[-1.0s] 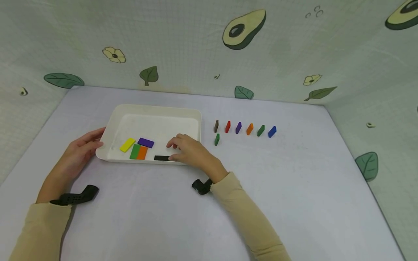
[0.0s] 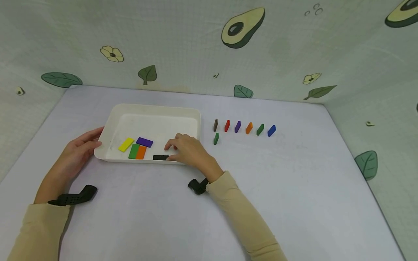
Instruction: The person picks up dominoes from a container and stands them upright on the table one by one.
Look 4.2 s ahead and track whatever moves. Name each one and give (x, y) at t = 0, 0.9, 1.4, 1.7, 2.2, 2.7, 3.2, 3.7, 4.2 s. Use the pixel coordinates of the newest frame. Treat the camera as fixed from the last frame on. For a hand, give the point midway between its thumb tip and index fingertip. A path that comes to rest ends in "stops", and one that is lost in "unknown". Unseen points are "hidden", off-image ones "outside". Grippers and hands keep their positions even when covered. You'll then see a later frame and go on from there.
black domino: (161, 157) (165, 153) (164, 152) (165, 151) (165, 151) (167, 150) (169, 148) (175, 142) (184, 135)
right hand: (165, 157) (169, 154) (169, 154) (169, 155) (170, 154) (171, 150) (172, 148) (178, 141) (188, 134)

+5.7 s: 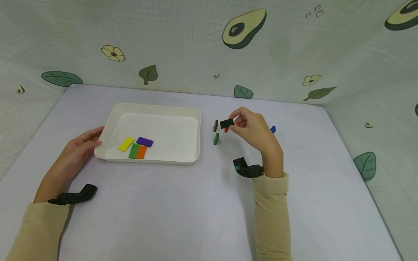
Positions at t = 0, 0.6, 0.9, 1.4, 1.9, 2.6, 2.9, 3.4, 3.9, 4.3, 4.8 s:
black domino: (227, 123) (231, 129) (231, 132) (229, 137) (228, 138) stops
right hand: (233, 123) (236, 128) (235, 132) (233, 137) (232, 137) (230, 138) (230, 139) (228, 135) (217, 131) (204, 131) (182, 140)

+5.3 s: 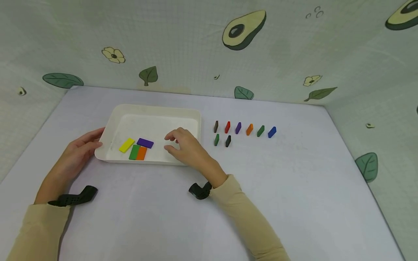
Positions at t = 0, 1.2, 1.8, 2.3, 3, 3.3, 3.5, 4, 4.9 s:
orange domino: (142, 154) (142, 154) (141, 153) (141, 154) (141, 154) (140, 153) (141, 153) (141, 154) (155, 136)
right hand: (165, 145) (139, 153) (141, 154) (141, 155) (141, 154) (141, 152) (141, 152) (140, 151) (155, 135)

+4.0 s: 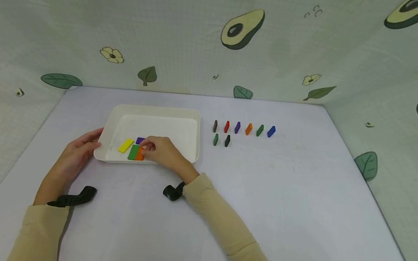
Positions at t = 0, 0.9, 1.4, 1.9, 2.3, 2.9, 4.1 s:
orange domino: (140, 154) (154, 136) (168, 130) (190, 122) (214, 120) (238, 124) (238, 140)
right hand: (139, 152) (154, 135) (168, 129) (195, 120) (219, 120) (243, 124) (243, 139)

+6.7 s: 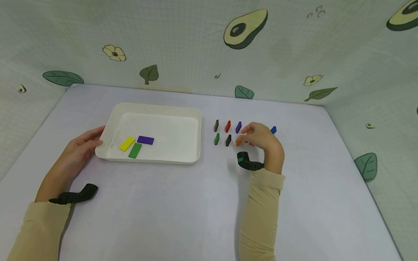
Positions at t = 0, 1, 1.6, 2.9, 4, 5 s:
right hand: (243, 136) (223, 123) (201, 123) (156, 136) (150, 141) (150, 142)

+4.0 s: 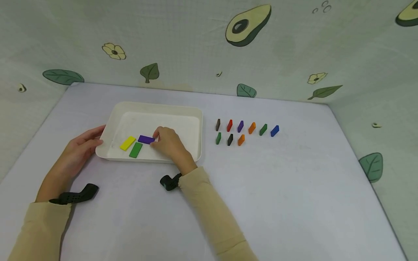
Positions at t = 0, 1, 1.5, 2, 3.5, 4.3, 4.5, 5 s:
purple domino: (146, 140) (147, 140) (147, 139) (146, 138) (162, 130) (188, 120) (195, 120) (214, 120)
right hand: (151, 141) (151, 142) (151, 140) (149, 138) (165, 128) (193, 119) (202, 119) (222, 119)

